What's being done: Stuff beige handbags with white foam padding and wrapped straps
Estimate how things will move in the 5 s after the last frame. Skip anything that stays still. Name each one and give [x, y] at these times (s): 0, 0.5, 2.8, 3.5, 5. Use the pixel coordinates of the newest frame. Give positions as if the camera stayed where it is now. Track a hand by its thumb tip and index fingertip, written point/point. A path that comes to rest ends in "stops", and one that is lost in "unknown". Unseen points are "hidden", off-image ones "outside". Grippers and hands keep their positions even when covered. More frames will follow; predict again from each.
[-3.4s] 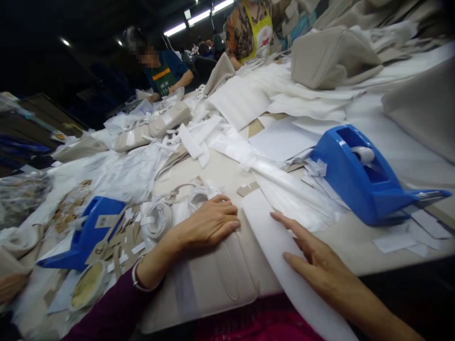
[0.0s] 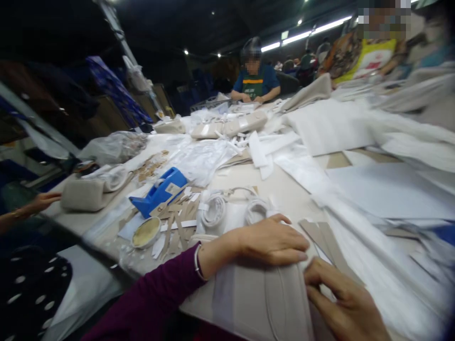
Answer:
beige handbag with white paper band: [252, 294] [255, 285] [260, 288] [253, 246] [259, 218]
white foam padding strip: [307, 270] [309, 285] hidden hidden hidden
left hand: [308, 265]/[301, 268] [307, 253]/[302, 263] [239, 274]/[232, 244] [231, 272]/[229, 249] [259, 152]/[262, 155]
right hand: [305, 290]/[312, 307] [312, 302]/[320, 305] [281, 245]/[265, 218] [213, 240]/[225, 246] [216, 233]/[225, 237]

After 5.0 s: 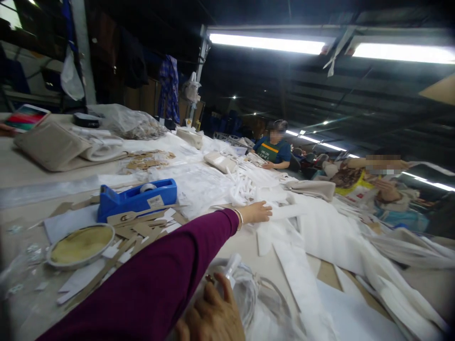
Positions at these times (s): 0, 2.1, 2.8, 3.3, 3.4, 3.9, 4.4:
beige handbag with white paper band: [245, 327] outside outside outside outside outside outside
left hand: [265, 219]/[266, 224] outside outside unknown
right hand: [177, 317]/[184, 329] outside outside outside outside outside [212, 324]/[199, 321]

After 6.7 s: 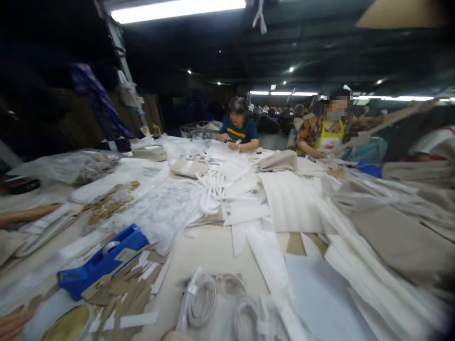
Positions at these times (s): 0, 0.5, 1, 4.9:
beige handbag with white paper band: hidden hidden [196, 199] [201, 171]
beige handbag with wrapped straps: [279, 162] [279, 162] [279, 162] [257, 168]

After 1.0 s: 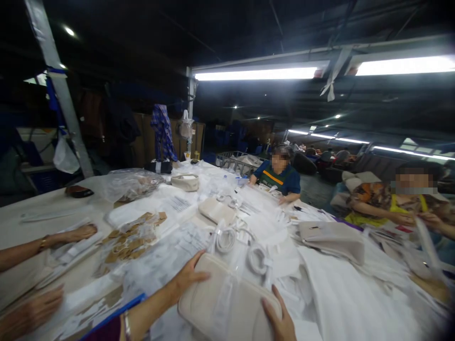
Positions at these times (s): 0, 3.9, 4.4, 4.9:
beige handbag with white paper band: [229, 301] [232, 220] stops
beige handbag with wrapped straps: [332, 239] [333, 299] outside hidden

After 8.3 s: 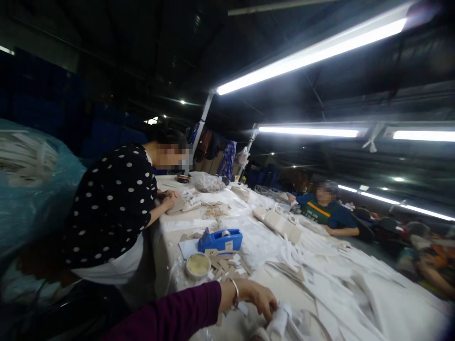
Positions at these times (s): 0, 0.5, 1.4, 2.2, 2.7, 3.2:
beige handbag with wrapped straps: [284, 332] outside outside outside outside outside
left hand: [277, 328]/[275, 320] [282, 324]/[286, 318] [282, 309]/[282, 304] [288, 335]/[299, 314] [285, 340]/[287, 334] outside

